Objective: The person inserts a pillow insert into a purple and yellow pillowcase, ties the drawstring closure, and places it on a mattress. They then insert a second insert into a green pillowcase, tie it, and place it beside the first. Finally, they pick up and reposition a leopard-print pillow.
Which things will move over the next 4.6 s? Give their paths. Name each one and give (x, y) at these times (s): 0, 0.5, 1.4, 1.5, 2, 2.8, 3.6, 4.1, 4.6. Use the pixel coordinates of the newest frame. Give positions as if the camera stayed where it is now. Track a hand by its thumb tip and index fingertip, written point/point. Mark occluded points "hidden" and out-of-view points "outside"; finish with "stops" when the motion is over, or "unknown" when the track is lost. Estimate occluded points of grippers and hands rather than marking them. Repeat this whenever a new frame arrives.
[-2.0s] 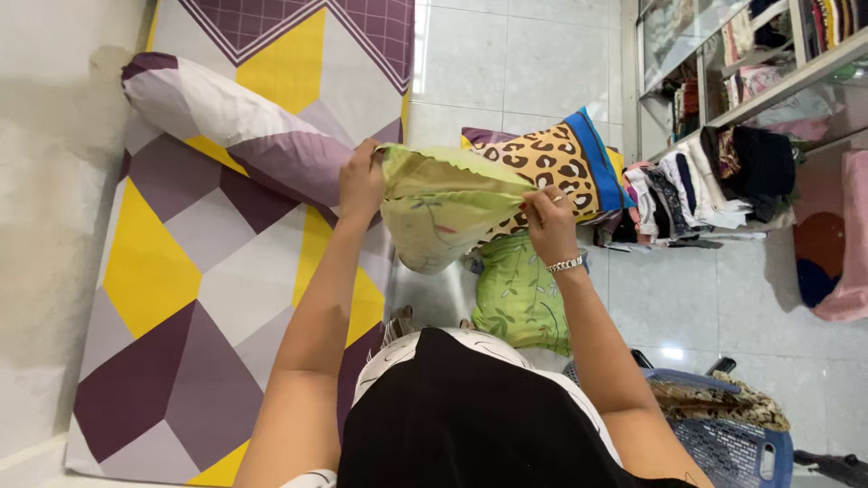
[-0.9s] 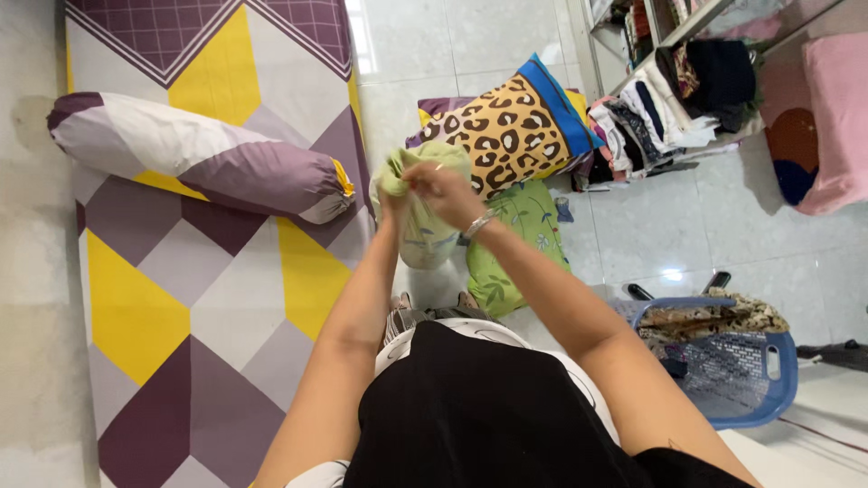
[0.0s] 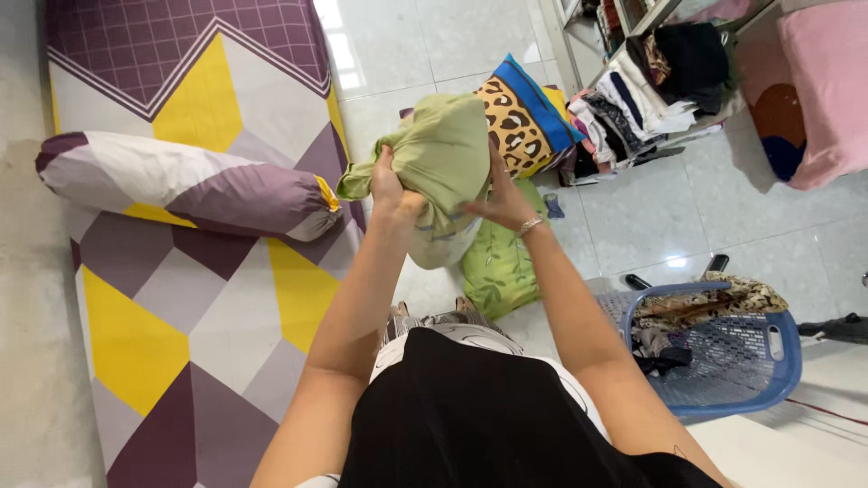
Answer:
long pillow in pale green leaf-print case: (442, 176) (410, 146) (440, 182) (439, 174) (406, 148) (383, 137) (407, 148) (423, 84) (393, 100)
left hand: (384, 137)/(410, 122) (322, 113)/(349, 94) (388, 172)/(415, 158) (392, 169)/(416, 152) (368, 167)/(385, 149) (321, 150)/(347, 125) (424, 177)/(423, 164) (402, 123)/(404, 108) (391, 157)/(393, 139)
right hand: (474, 191)/(498, 147) (450, 170)/(464, 130) (480, 110)/(486, 94) (495, 131)/(503, 101) (540, 189)/(544, 189) (481, 166)/(481, 181) (531, 139)/(540, 113) (582, 205)/(584, 214) (530, 243)/(539, 248)

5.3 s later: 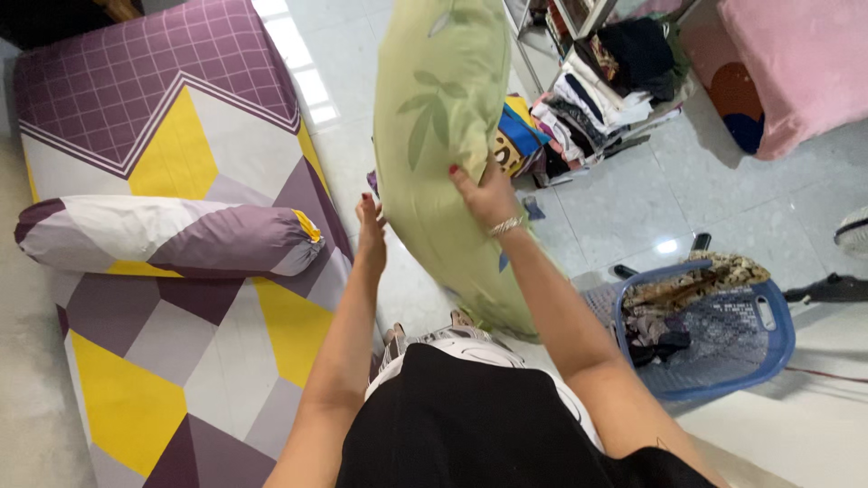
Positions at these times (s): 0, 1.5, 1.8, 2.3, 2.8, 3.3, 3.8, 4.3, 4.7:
long pillow in pale green leaf-print case: (441, 156) (433, 178) (446, 171) (449, 159) (463, 206) (433, 203) (484, 239) (488, 235) (474, 181)
left hand: (376, 198)/(374, 195) (396, 189)/(423, 184) (389, 174)/(421, 163) (357, 162)/(399, 145) (386, 202)/(414, 194) (435, 241)/(447, 222) (441, 255)/(457, 242) (440, 256)/(455, 243) (425, 215)/(448, 199)
right hand: (452, 171)/(473, 144) (527, 194)/(538, 202) (544, 195)/(551, 165) (515, 187)/(512, 166) (458, 222)/(458, 208) (514, 147)/(522, 129) (531, 138)/(550, 109) (536, 169)/(554, 149) (592, 141)/(614, 98)

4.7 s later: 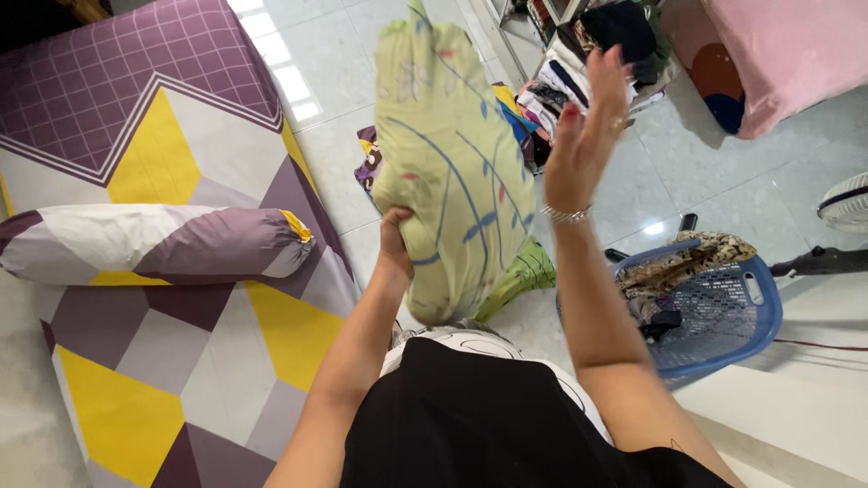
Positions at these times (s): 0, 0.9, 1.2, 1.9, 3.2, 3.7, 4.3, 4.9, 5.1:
long pillow in pale green leaf-print case: (454, 176) (401, 131) (435, 151) (492, 251) (427, 229) (504, 172) (439, 155) (477, 202) (465, 200)
left hand: (409, 214)/(430, 197) (375, 174)/(385, 155) (358, 171)/(376, 145) (435, 218)/(445, 218) (406, 227)/(415, 221) (416, 225)/(402, 208) (437, 183)/(438, 179) (451, 213)/(464, 211) (439, 204)/(456, 201)
right hand: (562, 126)/(581, 83) (522, 227)/(522, 217) (524, 158)/(521, 133) (465, 192)/(461, 184) (512, 263)/(526, 260) (546, 140)/(527, 137) (496, 119)/(495, 116) (508, 134)/(521, 112) (537, 102)/(551, 81)

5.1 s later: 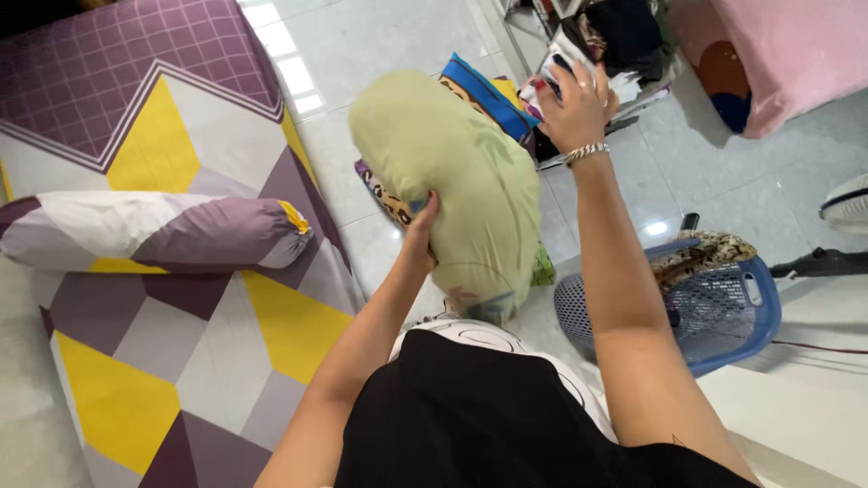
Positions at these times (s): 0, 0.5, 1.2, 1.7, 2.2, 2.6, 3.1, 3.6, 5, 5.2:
long pillow in pale green leaf-print case: (461, 190) (386, 150) (358, 156) (420, 200) (337, 214) (210, 214) (179, 270) (126, 300) (195, 224) (157, 313)
left hand: (435, 193)/(453, 190) (326, 148)/(349, 129) (328, 174)/(358, 154) (404, 255)/(401, 239) (305, 242)/(260, 217) (110, 271)/(59, 239) (114, 324)/(55, 311) outside (238, 347)/(261, 330) (287, 352)/(324, 311)
right hand: (540, 92)/(555, 70) (524, 244)/(527, 241) (511, 225)/(517, 227) (457, 101)/(416, 116) (349, 148)/(312, 166) (218, 127)/(175, 142) (178, 204)/(153, 209) (169, 135)/(149, 133) unknown

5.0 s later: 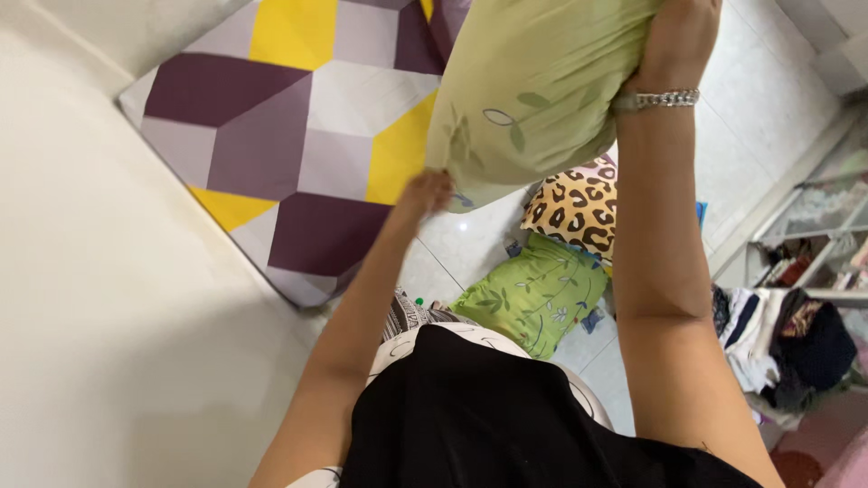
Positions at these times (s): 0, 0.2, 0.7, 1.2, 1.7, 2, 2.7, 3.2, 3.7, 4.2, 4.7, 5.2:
long pillow in pale green leaf-print case: (536, 95) (520, 101) (471, 159) (359, 220) (259, 262) (246, 263) (253, 248) (239, 253) stops
purple, white and yellow bolster: (450, 24) (450, 24) (450, 24) (450, 24) (450, 24) (450, 24) (450, 24) (450, 24) (450, 24) (450, 24) (450, 24) (494, 67)
left hand: (444, 167)/(454, 179) (434, 206)/(471, 223) (383, 190)/(380, 186) (338, 223)/(331, 215) (259, 299)/(232, 299) (309, 342)/(274, 343) (304, 351)/(284, 359) (287, 324)/(243, 305) (306, 299)/(283, 282) (337, 285)/(321, 272) (382, 240)/(375, 239) (435, 200)/(428, 201)

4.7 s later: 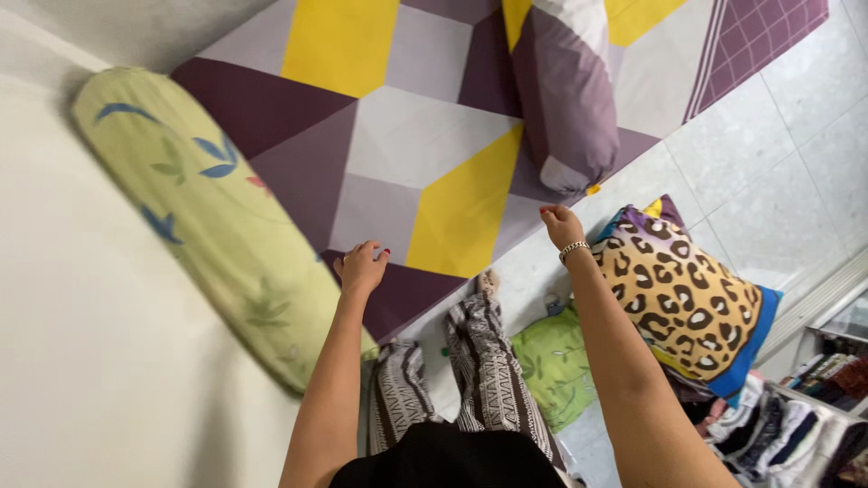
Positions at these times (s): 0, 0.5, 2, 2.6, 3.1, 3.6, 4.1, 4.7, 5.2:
purple, white and yellow bolster: (563, 75) (562, 63) (544, 156) (583, 230) (583, 228) (577, 237) (576, 238) (567, 236) (561, 241)
left hand: (383, 253)/(374, 245) (451, 207)/(442, 203) (523, 187)/(498, 189) (548, 247)/(515, 243) (547, 251)/(514, 250) (545, 252)/(513, 249) (545, 257)/(512, 252) (538, 252)/(505, 251) (537, 278)/(501, 271)
right hand: (542, 210)/(540, 209) (570, 162)/(581, 171) (521, 251)/(518, 256) (574, 273)/(584, 244) (572, 280)/(570, 257) (572, 272)/(571, 265) (558, 269)/(567, 252) (554, 283)/(574, 281) (572, 248)/(556, 244)

